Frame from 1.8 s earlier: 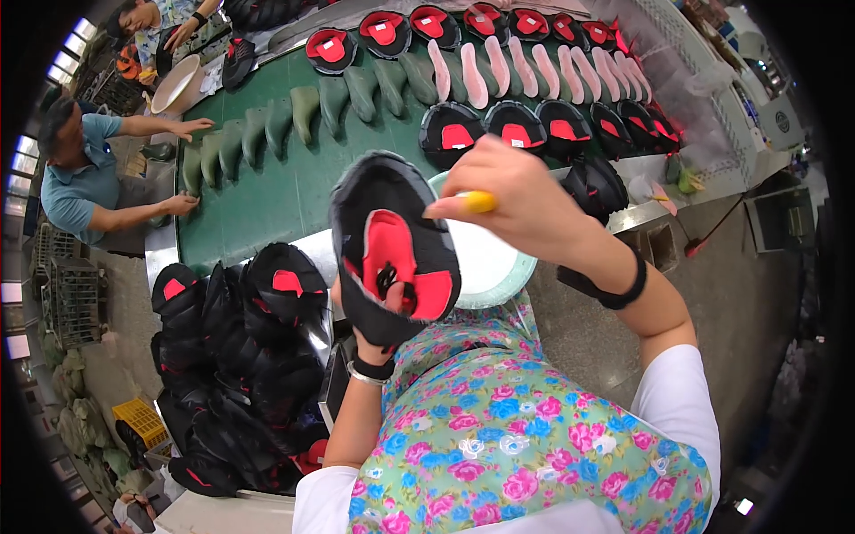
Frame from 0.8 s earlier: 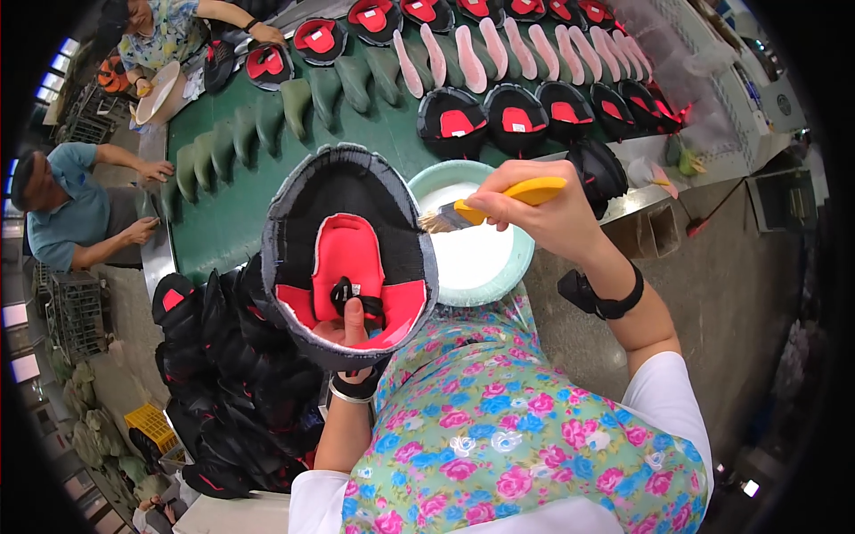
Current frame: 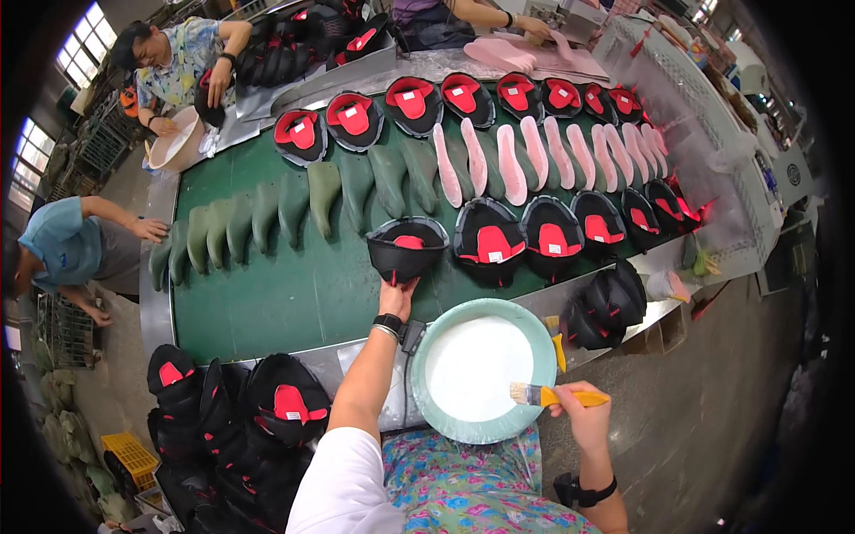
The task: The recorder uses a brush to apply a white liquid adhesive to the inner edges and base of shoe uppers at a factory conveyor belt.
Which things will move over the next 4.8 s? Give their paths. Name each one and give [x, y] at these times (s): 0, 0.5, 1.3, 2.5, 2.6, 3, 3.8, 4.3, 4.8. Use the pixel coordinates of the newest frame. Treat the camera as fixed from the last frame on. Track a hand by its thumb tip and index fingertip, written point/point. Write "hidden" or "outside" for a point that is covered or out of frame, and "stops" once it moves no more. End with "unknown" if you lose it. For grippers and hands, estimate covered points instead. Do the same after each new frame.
yellow-handled glue brush: [556, 396] [487, 399] [300, 434] [500, 388] [485, 409] [495, 415] [481, 422] [334, 457] [480, 399]
black shoe upper, red lining: [406, 248] [420, 261] stops
black shoe upper, red lining: [287, 398] [269, 396] [259, 397] [395, 466] [407, 464] [410, 457] [359, 448] [385, 483] [311, 365]
left hand: [396, 272]/[398, 263] [321, 393]/[313, 376] [281, 444]/[244, 409] [372, 474]/[366, 451] [388, 467]/[382, 443] [386, 461]/[377, 435] [333, 451]/[329, 431] [355, 471]/[365, 461] [290, 381]/[301, 367]
right hand: [559, 390]/[557, 390] [492, 384]/[485, 390] [299, 448]/[280, 420] [495, 395]/[497, 384] [484, 418]/[484, 404] [492, 418]/[495, 414] [471, 430]/[477, 423] [348, 468]/[337, 456] [484, 391]/[484, 395]

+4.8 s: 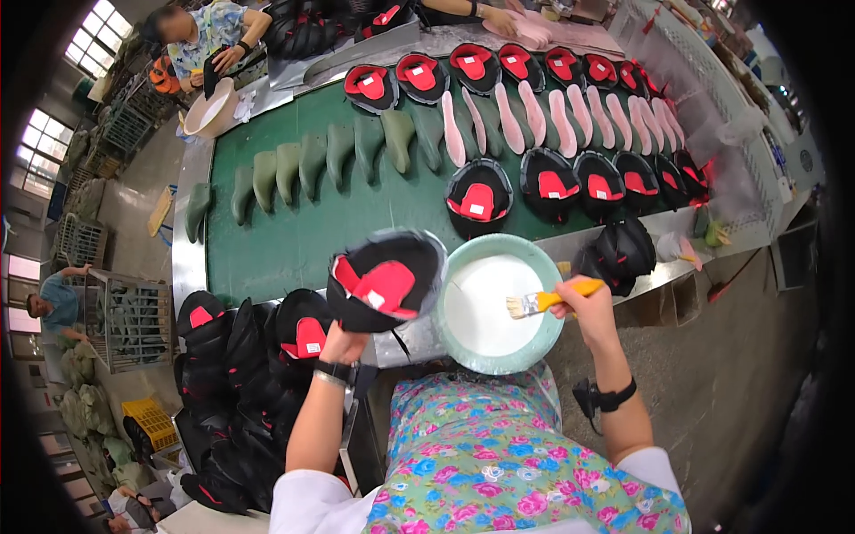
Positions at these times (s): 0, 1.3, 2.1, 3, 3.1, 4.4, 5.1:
yellow-handled glue brush: [550, 299] [317, 349] [502, 313] [519, 335] [518, 339] [494, 314] [506, 341]
black shoe upper, red lining: [385, 280] [442, 212] stops
black shoe upper, red lining: [303, 330] [311, 317] [399, 427] [430, 357] [429, 353] [435, 392] [473, 404]
left hand: [361, 299]/[370, 287] [285, 364]/[266, 341] [383, 442]/[389, 417] [410, 365]/[404, 342] [408, 362]/[402, 341] [406, 396]/[415, 396] [446, 394]/[458, 390]
right hand: [555, 290]/[554, 296] [314, 356]/[310, 347] [498, 316]/[503, 311] [516, 330]/[518, 334] [514, 334]/[518, 340] [489, 320]/[492, 314] [505, 346]/[505, 342]

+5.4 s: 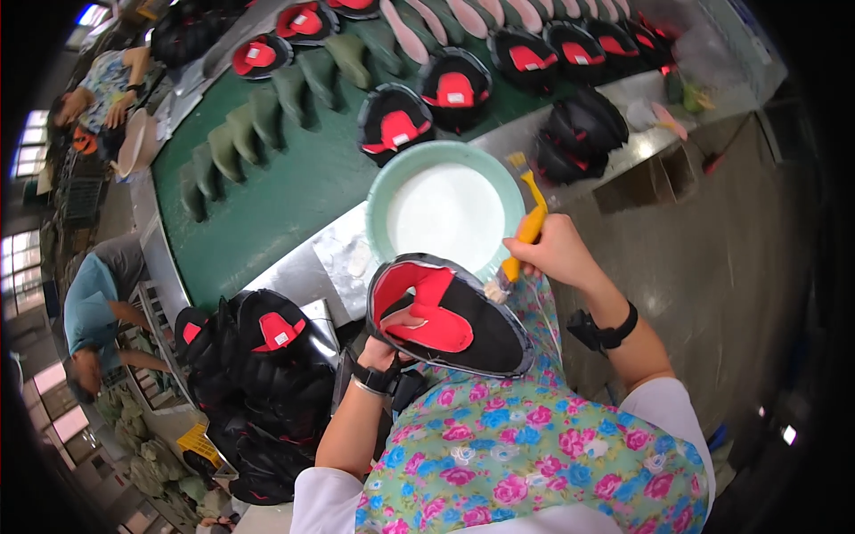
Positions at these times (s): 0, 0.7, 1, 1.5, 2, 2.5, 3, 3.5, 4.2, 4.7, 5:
yellow-handled glue brush: [517, 251] [471, 232] [444, 224] [437, 234] [429, 245] [421, 257] [459, 249] [422, 269] [399, 380] [335, 295] [232, 411]
black shoe upper, red lining: [448, 315] [306, 163] [326, 151] stops
black shoe upper, red lining: [274, 326] [274, 326] [274, 326] [252, 290] [225, 237] [363, 394] [363, 394] [382, 347] [326, 325] [325, 365] [354, 407]
left hand: [411, 319]/[420, 303] [341, 193]/[331, 182] [284, 284]/[268, 276] [205, 349]/[192, 340] [204, 354]/[205, 335] [322, 415]/[319, 391] [336, 432]/[331, 415] [350, 385]/[344, 360] [295, 369]/[278, 346] [284, 388]/[286, 371] [293, 397]/[298, 364]
right hand: [509, 244]/[520, 253] [470, 216]/[477, 224] [444, 199]/[448, 211] [283, 304]/[288, 288] [242, 358]/[222, 342] [398, 256]/[413, 254] [453, 257]/[454, 247] [420, 285]/[416, 268] [390, 386]/[403, 373] [329, 297]/[340, 286] [249, 419]/[233, 407]

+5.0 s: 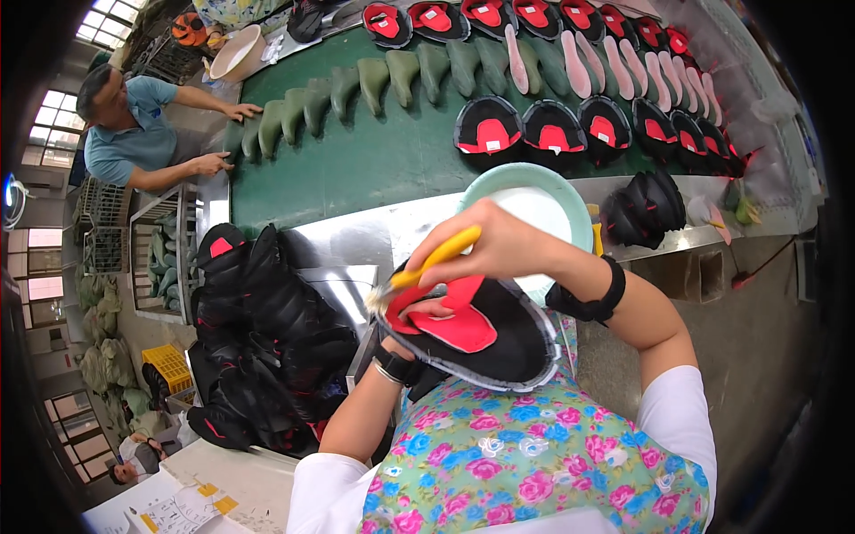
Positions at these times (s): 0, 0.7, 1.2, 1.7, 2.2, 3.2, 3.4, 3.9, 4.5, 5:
yellow-handled glue brush: [422, 268] [560, 233] [511, 231] [375, 203] [360, 272] [515, 243] [469, 255] [491, 275] [480, 251] [344, 250]
black shoe upper, red lining: [468, 327] [395, 181] [436, 142] stops
black shoe upper, red lining: [267, 256] [267, 256] [267, 256] [241, 223] [332, 236] [414, 308] [429, 303] [407, 270] [376, 271] [397, 321]
left hand: [428, 298]/[441, 272] [374, 205]/[379, 194] [362, 222]/[355, 204] [245, 251]/[242, 241] [311, 288]/[288, 251] [391, 323]/[390, 301] [405, 310]/[406, 289] [378, 282]/[374, 258] [348, 281]/[349, 265] [376, 306]/[384, 286]
right hand: [440, 279]/[425, 265] [567, 223]/[566, 230] [517, 216]/[517, 224] [355, 207]/[355, 199] [353, 283]/[331, 257] [512, 250]/[516, 242] [478, 262]/[478, 248] [488, 268]/[494, 276] [477, 251]/[483, 250] [348, 265]/[343, 254]

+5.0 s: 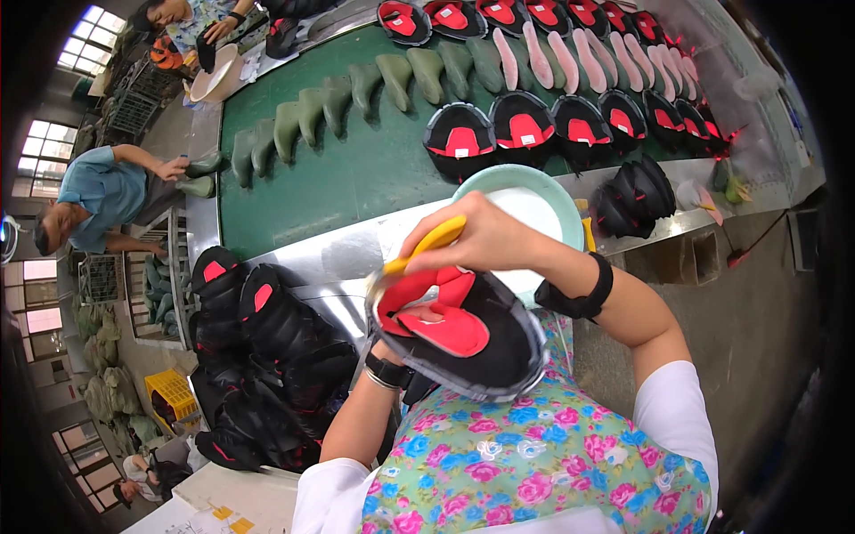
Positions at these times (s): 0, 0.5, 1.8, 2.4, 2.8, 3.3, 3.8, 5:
yellow-handled glue brush: [419, 250] [533, 225] [317, 247] [337, 278] [349, 280] [364, 283] [379, 286] [518, 260]
black shoe upper, red lining: [457, 327] [381, 236] [404, 151] stops
black shoe upper, red lining: [263, 296] [263, 296] [254, 236] [298, 236] [344, 219] [355, 199] [347, 221] [437, 332]
left hand: [432, 313]/[438, 290] [357, 252]/[366, 239] [262, 281]/[261, 273] [344, 303]/[358, 287] [313, 276]/[326, 256] [342, 297]/[348, 284] [367, 289]/[371, 274] [366, 288]/[371, 271]
right hand: [426, 266]/[417, 255] [533, 214]/[536, 223] [315, 256]/[288, 231] [327, 306]/[302, 269] [348, 333]/[352, 289] [359, 310]/[395, 287] [364, 319]/[392, 298] [505, 252]/[514, 259]

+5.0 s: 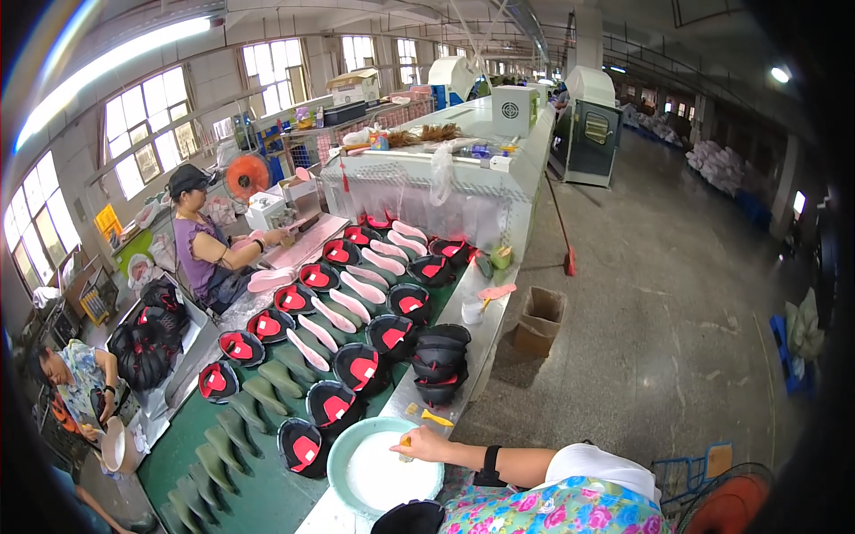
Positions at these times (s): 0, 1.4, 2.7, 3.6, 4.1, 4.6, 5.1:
yellow-handled glue brush: [405, 447] [398, 462] [377, 517] outside [347, 490] [380, 487] [340, 498]
black shoe upper, red lining: [407, 519] outside outside outside outside [250, 489] [253, 498]
left hand: [340, 526]/[336, 518] outside outside outside outside [286, 494]/[285, 486] outside
right hand: [392, 450]/[405, 449] [395, 466]/[396, 461] [368, 517]/[379, 518] outside [339, 484]/[348, 484] [375, 480]/[381, 483] [320, 485]/[334, 496]

